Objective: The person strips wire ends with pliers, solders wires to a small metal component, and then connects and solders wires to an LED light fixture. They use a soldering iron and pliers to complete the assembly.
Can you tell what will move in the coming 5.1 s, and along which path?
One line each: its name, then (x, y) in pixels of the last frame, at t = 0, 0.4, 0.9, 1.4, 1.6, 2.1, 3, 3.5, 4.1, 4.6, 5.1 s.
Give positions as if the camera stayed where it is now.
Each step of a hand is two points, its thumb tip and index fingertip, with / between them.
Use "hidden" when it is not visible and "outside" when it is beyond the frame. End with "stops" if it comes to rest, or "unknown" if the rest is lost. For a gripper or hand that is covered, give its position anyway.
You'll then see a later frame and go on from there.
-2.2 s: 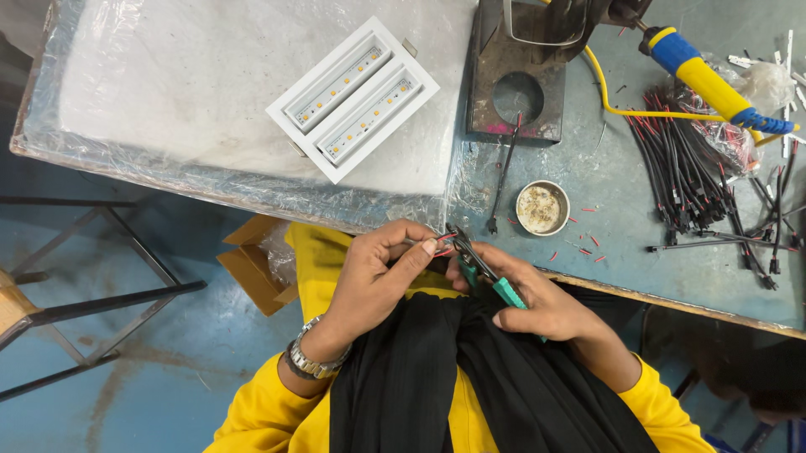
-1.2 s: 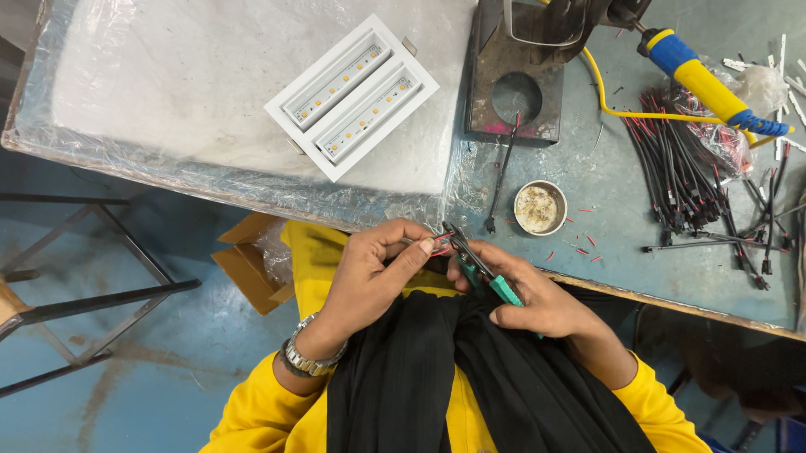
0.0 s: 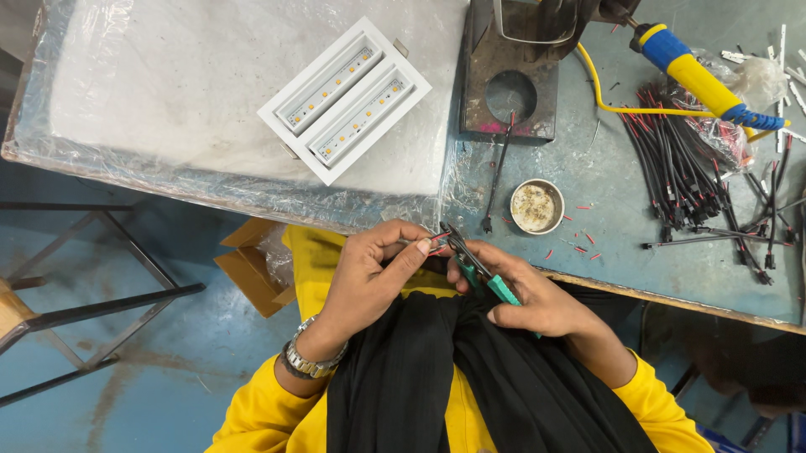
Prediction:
green-handled pliers: (480, 271) (486, 262) (481, 265) (481, 265) (481, 265) (479, 264) (477, 265) (484, 269) outside outside (775, 198)
black connector wire with red tip: (405, 245) (405, 244) (401, 241) (401, 244) (401, 246) (399, 251) (397, 250) (404, 243) (455, 215) (463, 203) (474, 210)
black connector wire with red tip: (418, 254) (417, 252) (407, 251) (413, 253) (414, 256) (410, 256) (406, 257) (409, 249) (454, 221) (466, 210) (477, 215)
left hand: (422, 246)/(435, 245) (422, 244)/(433, 243) (422, 230)/(426, 218) (421, 232)/(432, 213) (423, 234)/(433, 216) (426, 237)/(432, 225) (422, 237)/(430, 225) (424, 235)/(433, 217) (465, 214)/(471, 211) (483, 197)/(481, 203) (488, 210)/(496, 209)
right hand: (495, 319)/(447, 252) (494, 309)/(449, 244) (502, 321)/(444, 249) (497, 315)/(443, 248) (495, 315)/(442, 244) (494, 311)/(446, 240) (490, 311)/(444, 238) (504, 318)/(464, 241) (782, 301)/outside (790, 206)/(805, 195) (724, 235)/(732, 221)

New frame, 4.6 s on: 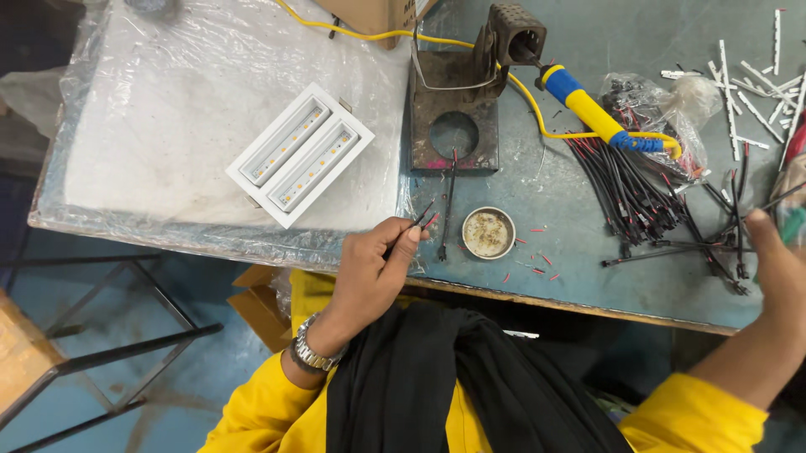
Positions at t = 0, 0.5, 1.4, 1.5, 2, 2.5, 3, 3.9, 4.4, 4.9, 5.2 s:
green-handled pliers: (793, 224) (742, 206) stops
white LED light fixture: (300, 155) (300, 155) (306, 155) (303, 153) (284, 210) (293, 268) (319, 235) (333, 197) (357, 194) (392, 175) (395, 200)
black connector wire with red tip: (401, 237) (408, 242) (390, 173) (389, 184) (374, 178) (458, 177) (429, 257) (498, 253) (493, 270) (487, 272) (483, 262)
black connector wire with red tip: (405, 243) (415, 246) (406, 167) (404, 179) (416, 190) (428, 202) stops
left hand: (416, 230)/(420, 236) (418, 242)/(430, 240) (329, 210)/(277, 136) (324, 196)/(266, 138) (289, 261)/(215, 233) (313, 310)/(249, 298) (327, 283)/(296, 252) (347, 254)/(270, 245) (374, 252)/(297, 232) (385, 253)/(310, 179) (360, 291)/(360, 195)
right hand: (751, 213)/(772, 201) (667, 249)/(679, 234) (372, 170)/(378, 167) (366, 179)/(374, 175) (352, 162)/(345, 147) (437, 180)/(441, 171) (424, 256)/(420, 237) (508, 249)/(500, 240) (497, 268)/(488, 265) (488, 268)/(481, 263) (489, 271)/(495, 268)

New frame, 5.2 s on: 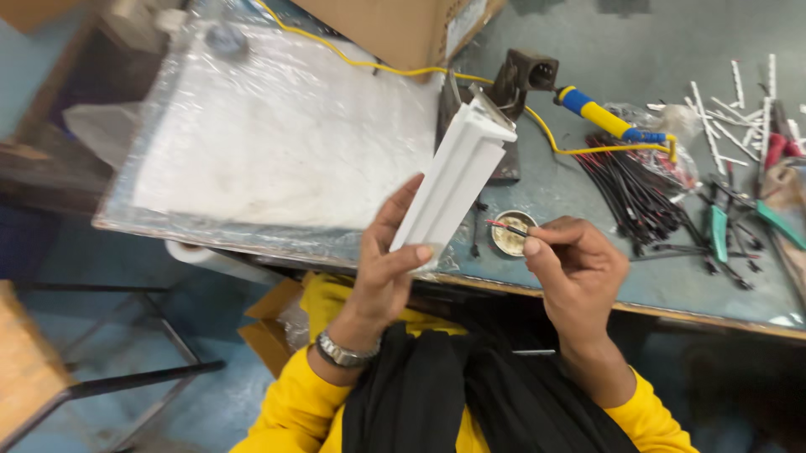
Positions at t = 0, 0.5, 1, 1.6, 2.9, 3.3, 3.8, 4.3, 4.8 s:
white LED light fixture: (453, 179) (394, 179) (397, 172) (395, 172) (443, 217) (418, 217) (466, 206) (466, 248) (441, 235)
black connector wire with red tip: (526, 234) (489, 263) (440, 261) (441, 258) (489, 232) (467, 231) (464, 227) (491, 258) (479, 245)
left hand: (426, 252)/(418, 181) (370, 275)/(420, 196) (388, 256)/(440, 178) (400, 253)/(445, 173) (437, 242)/(449, 187) (409, 225)/(413, 202) (451, 284)/(396, 212) (446, 317)/(420, 255) (441, 300)/(406, 234)
right hand: (532, 242)/(537, 239) (490, 265)/(511, 265) (447, 280)/(460, 269) (447, 279)/(461, 268) (501, 246)/(502, 239) (483, 242)/(470, 226) (494, 245)/(501, 229) (488, 257)/(490, 226) (476, 260)/(479, 241)

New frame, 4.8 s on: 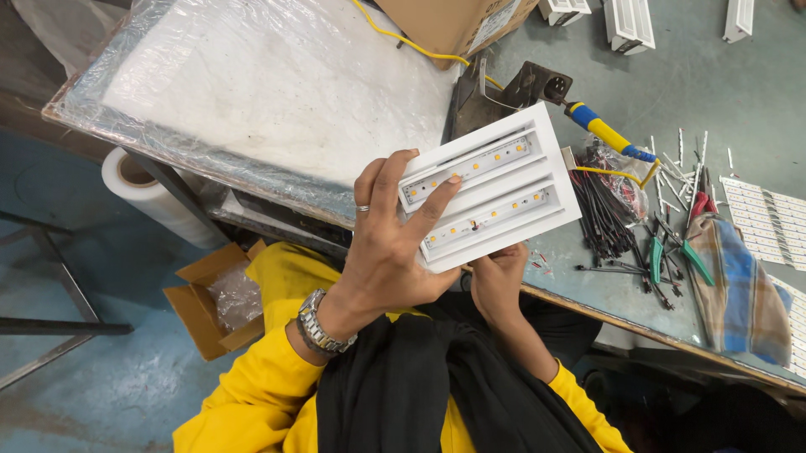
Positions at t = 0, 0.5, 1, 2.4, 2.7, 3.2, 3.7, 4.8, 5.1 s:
white LED light fixture: (482, 189) (472, 184) (416, 142) (386, 152) (358, 167) (360, 161) (328, 136) (337, 187) (344, 196)
black connector wire with red tip: (475, 226) (477, 232) (420, 182) (385, 177) (383, 179) (380, 183) (320, 158) (308, 206) (318, 208)
black connector wire with red tip: (454, 183) (454, 183) (454, 183) (454, 183) (454, 183) (454, 183) (435, 180) (466, 181) (458, 199)
left hand: (460, 255)/(456, 177) (453, 252)/(442, 173) (403, 216)/(372, 138) (392, 209)/(368, 151) (365, 209)/(361, 164) (377, 201)/(370, 175) (322, 147)/(306, 135) (288, 193)/(310, 190) (298, 201)/(319, 201)
right hand: (470, 240)/(475, 223) (469, 238)/(474, 221) (428, 197)/(428, 190) (410, 195)/(415, 173) (386, 215)/(378, 189) (427, 223)/(409, 195) (442, 180)/(441, 170) (475, 196)/(477, 185) (464, 210)/(470, 203)

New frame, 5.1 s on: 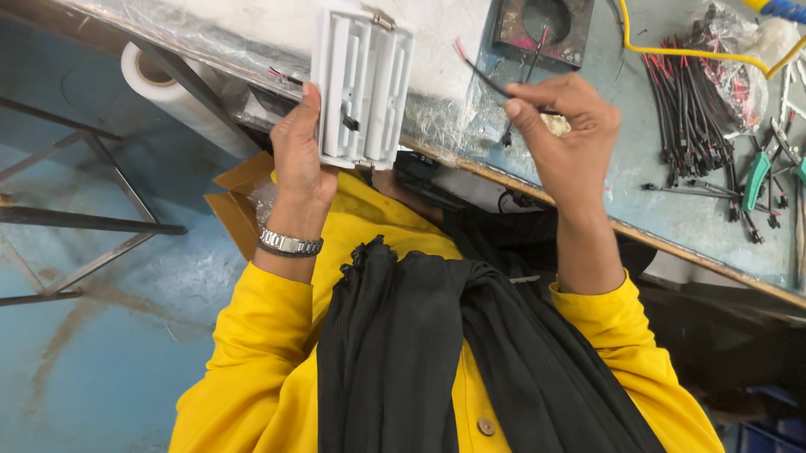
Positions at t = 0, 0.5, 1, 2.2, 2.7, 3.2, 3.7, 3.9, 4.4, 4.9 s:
white LED light fixture: (360, 88) (365, 108) (349, 120) (344, 120) (393, 34) (458, 31) (492, 182) (481, 198) (476, 201) (473, 193)
black connector wire with red tip: (330, 103) (329, 121) (319, 132) (320, 138) (372, 46) (449, 85) (454, 267) (438, 278) (443, 264) (451, 249)
black connector wire with red tip: (501, 91) (430, 130) (422, 146) (420, 116) (463, 69) (497, 87) (479, 152) (466, 169) (460, 178) (454, 177)
left hand: (306, 93)/(332, 94) (307, 100)/(333, 110) (299, 114)/(327, 120) (298, 116)/(328, 125) (320, 10)/(345, 71) (398, 42)/(406, 47) (440, 228)/(460, 209) (427, 234)/(451, 220) (423, 219)/(457, 218) (443, 212)/(466, 204)
right hand: (506, 102)/(515, 92) (438, 141)/(441, 129) (426, 159)/(434, 151) (422, 135)/(433, 132) (467, 73)/(476, 68) (509, 98)/(514, 99) (488, 164)/(486, 163) (461, 165)/(458, 163) (454, 182)/(450, 176) (457, 184)/(454, 174)

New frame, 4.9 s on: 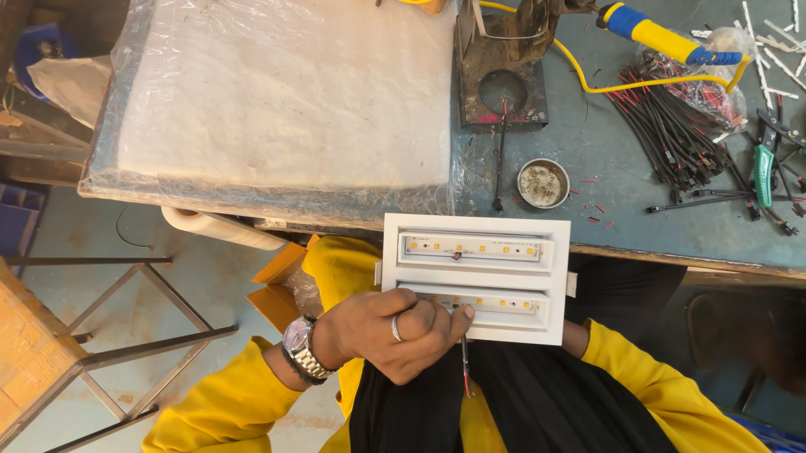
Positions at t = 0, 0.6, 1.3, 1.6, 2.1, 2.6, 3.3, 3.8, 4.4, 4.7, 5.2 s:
white LED light fixture: (475, 278) (463, 261) (429, 205) (431, 204) (429, 196) (428, 196) (428, 196) (428, 196) (426, 199) (423, 175) (415, 180)
black connector wire with red tip: (463, 349) (451, 325) (429, 250) (441, 249) (442, 244) (436, 221) (430, 208) (433, 204) (424, 198) (416, 175) (414, 192)
black connector wire with red tip: (457, 255) (445, 249) (405, 190) (413, 192) (415, 191) hidden hidden hidden hidden hidden hidden
left hand: (449, 313)/(467, 304) (447, 292)/(452, 281) (406, 246)/(420, 217) (424, 246)/(432, 221) (432, 251)/(434, 221) (445, 234)/(441, 221) (437, 211)/(436, 206) (433, 207)/(431, 208) (427, 198)/(426, 198) (420, 175)/(420, 176) (417, 196)/(417, 197)
right hand: (463, 261)/(457, 250) (456, 252)/(451, 238) (452, 253)/(437, 232) (488, 268)/(476, 266) (452, 272)/(457, 235) (447, 218)/(444, 207) (446, 202)/(447, 199) (446, 203)/(455, 198) (451, 194)/(441, 157) (441, 166)/(432, 134) (454, 176)/(455, 166)

